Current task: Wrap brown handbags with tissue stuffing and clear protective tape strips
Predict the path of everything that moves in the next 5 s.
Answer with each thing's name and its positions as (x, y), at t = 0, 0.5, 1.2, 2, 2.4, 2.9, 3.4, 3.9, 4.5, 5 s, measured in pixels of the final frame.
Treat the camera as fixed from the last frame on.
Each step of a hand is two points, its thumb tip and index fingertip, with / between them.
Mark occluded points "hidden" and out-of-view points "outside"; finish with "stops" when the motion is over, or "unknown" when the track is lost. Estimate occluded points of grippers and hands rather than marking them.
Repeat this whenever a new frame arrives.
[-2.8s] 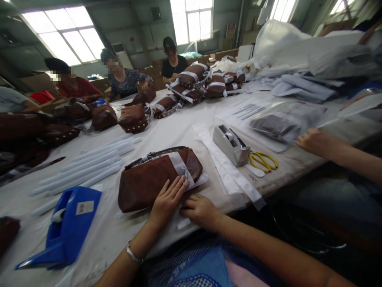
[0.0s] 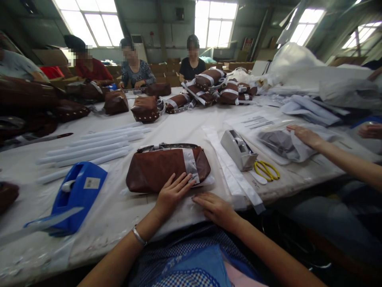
piece of clear tape: hidden hidden hidden hidden hidden hidden hidden hidden (256, 156) (256, 167)
right hand: (204, 209)/(193, 202) (203, 201)/(195, 201) (203, 187)/(197, 186) (193, 177)/(194, 178) (192, 176)/(195, 177) (192, 173)/(196, 176) (194, 167)/(197, 166) (251, 145)/(253, 150) (265, 152)/(261, 154) (259, 171)/(257, 170)

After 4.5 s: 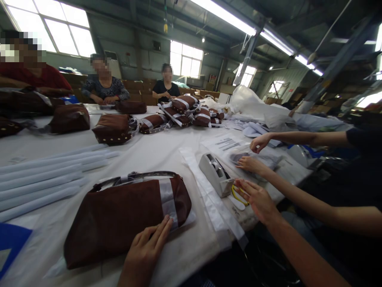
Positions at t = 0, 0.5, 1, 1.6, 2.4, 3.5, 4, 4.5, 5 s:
brown leather handbag: (128, 217) (129, 216) (131, 214) (129, 214) (131, 214) (140, 207) (147, 210) (136, 204) (135, 203)
translucent white protective strip: (168, 202) (168, 201) (166, 202) (164, 209) (165, 196) (166, 203) (170, 196) (162, 182) (163, 182)
piece of clear tape: (234, 184) (234, 195) (188, 225) (168, 212) (166, 211) hidden hidden hidden hidden
left hand: (151, 240)/(171, 221) (151, 240)/(172, 220) (154, 236)/(169, 219) (161, 235)/(168, 223) (159, 233)/(167, 222) (93, 256)/(113, 230) (99, 277)/(117, 248) (97, 257)/(104, 233) (97, 252)/(102, 229)
right hand: (241, 181)/(237, 181) (238, 199)/(236, 198) (190, 230)/(191, 227) (166, 209)/(170, 201) (174, 219)/(163, 213) (165, 252)/(157, 249) (144, 254)/(143, 250) (142, 262)/(136, 246) (222, 208)/(218, 201)

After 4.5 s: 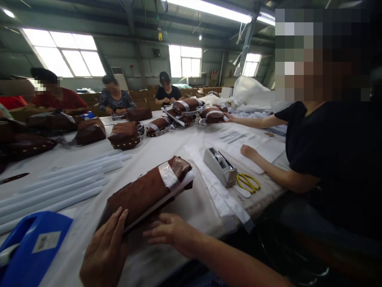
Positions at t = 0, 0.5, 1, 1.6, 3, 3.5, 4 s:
brown leather handbag: (148, 194) (147, 193) (144, 190) (138, 187) (161, 206) (164, 206) (157, 207)
translucent white protective strip: (168, 175) (168, 174) (163, 170) (151, 166) (179, 192) (184, 193) (172, 193)
translucent white protective strip: hidden (216, 192) (206, 190) (189, 183) hidden hidden hidden
left hand: (122, 235)/(124, 215) (121, 232)/(123, 213) (119, 229)/(119, 210) (111, 226)/(104, 210) (139, 243)/(151, 233) unknown
right hand: (154, 235)/(150, 224) (228, 196)/(223, 190) (208, 203)/(202, 202) (170, 224)/(176, 199) (153, 182)/(149, 185) (146, 180)/(144, 183) (138, 186)/(137, 189)

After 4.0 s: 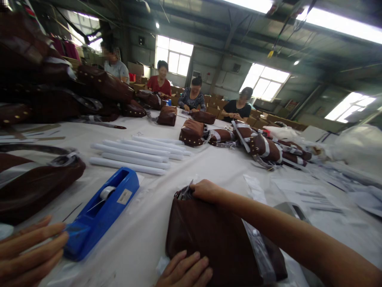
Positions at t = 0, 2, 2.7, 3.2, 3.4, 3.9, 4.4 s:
brown leather handbag: (220, 242) (217, 236) (227, 244) (228, 239) (231, 238) (234, 238) (234, 239)
translucent white protective strip: (260, 253) (256, 247) (276, 255) stops
translucent white protective strip: hidden (196, 187) (206, 196) (207, 217) (210, 223) (213, 234) (212, 237)
left hand: (202, 279)/(212, 271) (199, 276)/(210, 268) (203, 281)/(213, 271) (205, 282)/(218, 271) (208, 279)/(221, 267) (202, 275)/(211, 268) (200, 274)/(218, 268)
right hand: (197, 194)/(193, 194) (192, 201)/(192, 198) (205, 206)/(208, 198) (208, 227)/(201, 226) (213, 241)/(206, 235) (224, 273)/(213, 270) outside

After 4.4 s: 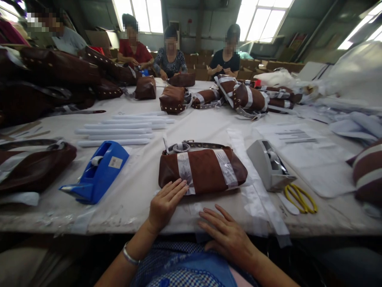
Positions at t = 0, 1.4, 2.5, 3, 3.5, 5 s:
left hand: (178, 194)/(189, 187) (180, 190)/(190, 182) (184, 195)/(184, 181) (183, 185)/(180, 172) (184, 187)/(188, 178) (186, 186)/(186, 173)
right hand: (206, 238)/(199, 223) (193, 223)/(187, 222) (191, 183)/(189, 181) (190, 178)/(194, 179) (190, 165)/(196, 163) (291, 188)/(288, 188)

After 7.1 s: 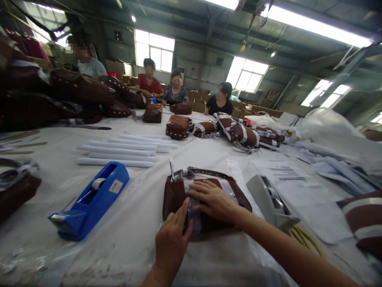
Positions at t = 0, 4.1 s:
brown leather handbag: (206, 203) (255, 126)
brown handbag with coiled strap: (15, 190) (189, 154)
left hand: (188, 219)/(188, 200) (178, 70)/(182, 80)
right hand: (195, 202)/(189, 187) (237, 212)/(232, 192)

